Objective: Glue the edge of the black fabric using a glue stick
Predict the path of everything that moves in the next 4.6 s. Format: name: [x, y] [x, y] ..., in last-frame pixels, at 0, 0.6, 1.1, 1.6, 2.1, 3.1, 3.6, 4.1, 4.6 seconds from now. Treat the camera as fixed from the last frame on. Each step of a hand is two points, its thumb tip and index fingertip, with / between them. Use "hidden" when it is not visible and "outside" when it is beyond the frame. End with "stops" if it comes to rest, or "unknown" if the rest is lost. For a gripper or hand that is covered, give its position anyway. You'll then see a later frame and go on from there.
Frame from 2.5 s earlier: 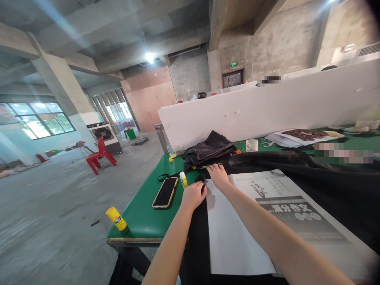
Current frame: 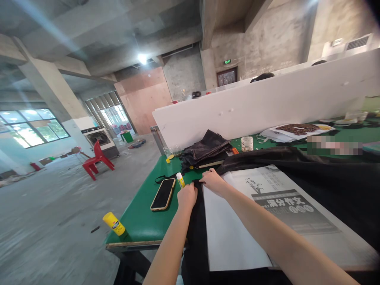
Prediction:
large black fabric: [287, 162] [287, 161] [288, 162] [288, 161] [291, 160] [290, 161] [293, 165] [295, 169] [295, 169]
left hand: [195, 187]/[194, 185] [195, 188]/[193, 184] [199, 189]/[199, 183] [198, 189]/[198, 182] [202, 184]/[200, 178] unknown
right hand: [203, 183]/[202, 183] [199, 185]/[201, 183] [199, 186]/[200, 182] [202, 186]/[203, 186] [206, 188]/[201, 185] [237, 170]/[237, 173] [260, 174]/[256, 175] [265, 174]/[260, 173] [266, 174]/[260, 173]

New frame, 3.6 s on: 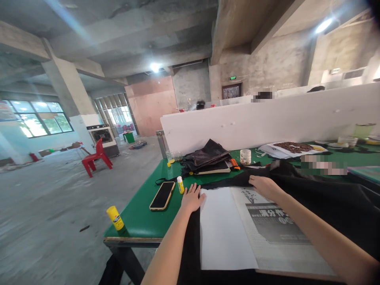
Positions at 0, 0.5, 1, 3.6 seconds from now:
right hand: [255, 186]/[252, 186] [260, 186]/[255, 185] [261, 186]/[255, 185] [186, 200]/[192, 188]

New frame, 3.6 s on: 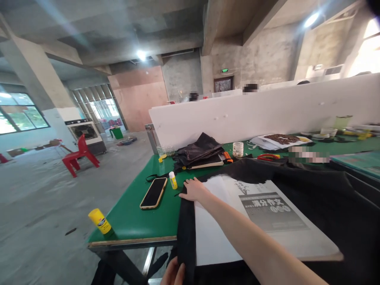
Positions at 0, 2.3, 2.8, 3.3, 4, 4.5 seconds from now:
large black fabric: [279, 173] hidden hidden [273, 171] [266, 172] [265, 173]

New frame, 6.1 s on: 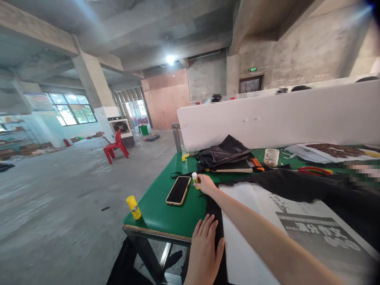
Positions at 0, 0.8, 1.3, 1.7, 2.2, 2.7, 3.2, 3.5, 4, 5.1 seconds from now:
small yellow and white glue stick: [196, 180] [220, 172] [220, 170] [221, 173] [219, 172] [217, 174] [219, 174] [226, 171] [227, 173] [219, 176]
left hand: [221, 240]/[220, 222] [207, 185]/[209, 182] [206, 181]/[209, 180] [201, 186]/[209, 184] [205, 188]/[211, 184] [206, 187]/[212, 184] [207, 182]/[210, 181] [212, 184]/[215, 183] [211, 184]/[213, 183] [205, 180]/[208, 179]
right hand: [193, 182]/[196, 179] [219, 171]/[223, 174] [220, 167]/[221, 169] [221, 170]/[222, 173] [218, 172]/[219, 171] [217, 173]/[218, 174] [218, 174]/[220, 175] [227, 169]/[227, 171] [225, 173]/[230, 178] [219, 175]/[222, 178]

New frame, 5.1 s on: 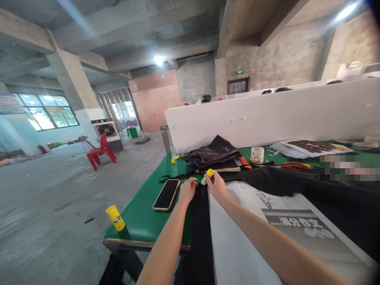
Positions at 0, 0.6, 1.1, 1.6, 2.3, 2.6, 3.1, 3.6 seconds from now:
left hand: [194, 182]/[197, 180] [195, 185]/[200, 184] [195, 187]/[201, 184] [193, 188]/[200, 188] [193, 187]/[199, 185] [194, 187]/[200, 185] [197, 184]/[200, 184] [202, 183]/[200, 183]

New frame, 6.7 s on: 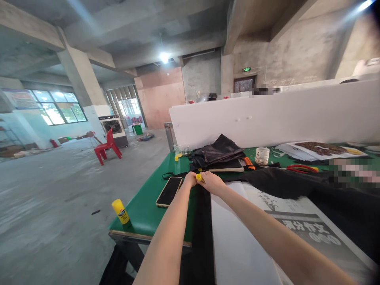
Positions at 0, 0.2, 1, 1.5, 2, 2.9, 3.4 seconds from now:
small yellow and white glue stick: [199, 178] [213, 171] [223, 173] [224, 170] [221, 167] [220, 171] [220, 171]
large black fabric: [305, 187] [308, 187] [317, 185] [317, 188] stops
left hand: [203, 179]/[201, 177] [203, 181]/[202, 179] [204, 188]/[206, 179] [204, 192]/[205, 185] [203, 188]/[205, 187] [205, 182]/[204, 184] [204, 200]/[201, 189]
right hand: [199, 181]/[201, 179] [211, 172]/[214, 173] [222, 172]/[224, 176] [224, 168]/[225, 171] [216, 169]/[219, 164] [220, 168]/[225, 167] [357, 245]/[330, 218]

